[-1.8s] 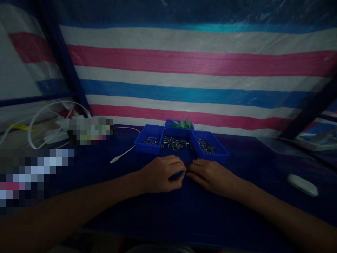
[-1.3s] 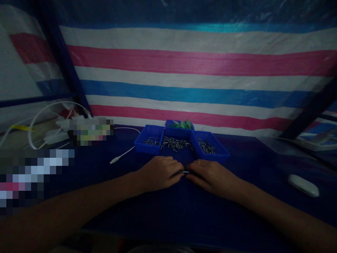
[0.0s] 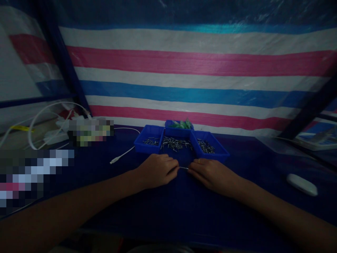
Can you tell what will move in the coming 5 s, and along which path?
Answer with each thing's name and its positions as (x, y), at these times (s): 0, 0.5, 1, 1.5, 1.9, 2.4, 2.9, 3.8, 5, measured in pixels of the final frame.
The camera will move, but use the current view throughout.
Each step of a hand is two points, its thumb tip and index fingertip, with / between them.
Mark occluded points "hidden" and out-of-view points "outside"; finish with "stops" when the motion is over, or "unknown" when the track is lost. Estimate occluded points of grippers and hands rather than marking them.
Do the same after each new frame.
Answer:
small thin wire component: (184, 168) (185, 172) (184, 176) (183, 170) (183, 167) (184, 167) (183, 170) (183, 168) (183, 173)
left hand: (177, 169)/(173, 171) (182, 174)/(184, 172) (181, 181)/(184, 179) (180, 172)/(180, 172) (178, 170)/(174, 171) (177, 170)/(175, 172) (177, 172)/(173, 174) (176, 169)/(173, 170) (181, 177)/(182, 174)

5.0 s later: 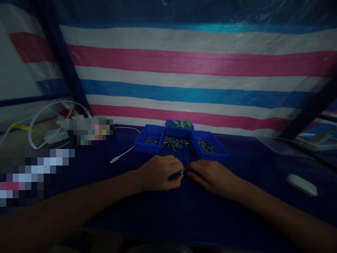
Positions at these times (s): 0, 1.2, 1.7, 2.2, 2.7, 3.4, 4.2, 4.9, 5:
left hand: (181, 177)/(183, 174) (176, 172)/(174, 172) (178, 170)/(173, 169) (178, 171)/(172, 171) (179, 169)/(172, 170) (181, 173)/(182, 171) (178, 173)/(180, 172) (177, 170)/(176, 170) (178, 169)/(176, 169)

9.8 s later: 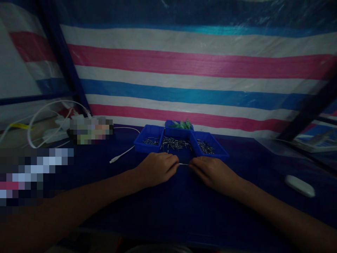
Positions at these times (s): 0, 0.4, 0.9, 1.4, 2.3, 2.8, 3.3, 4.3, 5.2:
small thin wire component: (184, 164) (184, 166) (193, 149) hidden hidden hidden hidden hidden hidden
left hand: (177, 166)/(176, 166) (177, 165)/(174, 166) (176, 168)/(175, 164) (175, 169)/(172, 169) (175, 169)/(171, 169) (175, 169)/(172, 169) (174, 168)/(171, 168) (176, 163)/(176, 156) (174, 161)/(166, 160)
right hand: (192, 168)/(192, 170) (192, 169)/(195, 174) (201, 155)/(201, 157) (194, 164)/(190, 162) (189, 173)/(182, 163) (189, 172)/(182, 163) (185, 169)/(180, 158) (181, 167)/(179, 154) (182, 167)/(181, 156)

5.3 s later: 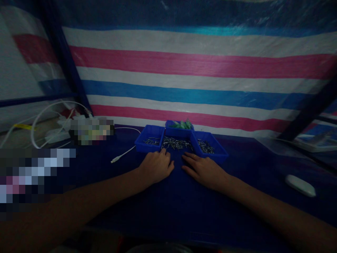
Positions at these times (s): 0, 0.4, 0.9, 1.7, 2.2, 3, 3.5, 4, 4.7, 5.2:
small thin wire component: (167, 149) (167, 151) (186, 170) (187, 173) (184, 170) (184, 166) (183, 168) (185, 173) (184, 175) (181, 170)
left hand: (173, 161)/(167, 160) (168, 160)/(166, 161) (180, 173)/(179, 174) (186, 176)/(188, 175) (180, 174)/(177, 171) (176, 168)/(174, 170) (176, 168)/(172, 169) (182, 175)/(183, 173) (182, 178)/(184, 176) (177, 173)/(178, 172)
right hand: (183, 167)/(181, 156) (188, 172)/(181, 162) (188, 173)/(187, 174) (188, 174)/(189, 178) (187, 174)/(187, 174) (189, 170)/(189, 170) (190, 171)/(190, 172) (188, 174)/(188, 177) (185, 176)/(187, 178) (186, 176)/(185, 175)

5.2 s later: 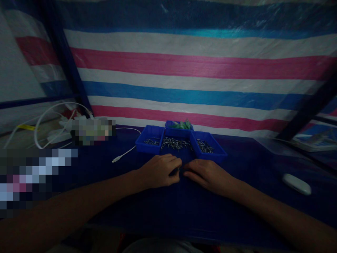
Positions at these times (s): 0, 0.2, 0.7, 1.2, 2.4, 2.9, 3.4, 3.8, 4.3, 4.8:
small thin wire component: (180, 169) (179, 170) (180, 168) (183, 165) (182, 169) (182, 168) (183, 166) (183, 164) (183, 162) (195, 144)
left hand: (176, 172)/(178, 171) (176, 172)/(176, 171) (178, 172)/(176, 170) (177, 168)/(176, 167) (176, 173)/(175, 171) (176, 171)/(174, 170) (177, 167)/(174, 167) (177, 166)/(176, 165) (179, 163)/(179, 162) (175, 163)/(174, 161)
right hand: (185, 174)/(185, 174) (185, 174)/(185, 174) (188, 171)/(188, 173) (189, 168)/(191, 172) (188, 170)/(188, 172) (188, 171)/(187, 172) (188, 170)/(190, 173) (190, 168)/(189, 169) (190, 166)/(189, 167) (202, 151)/(203, 153)

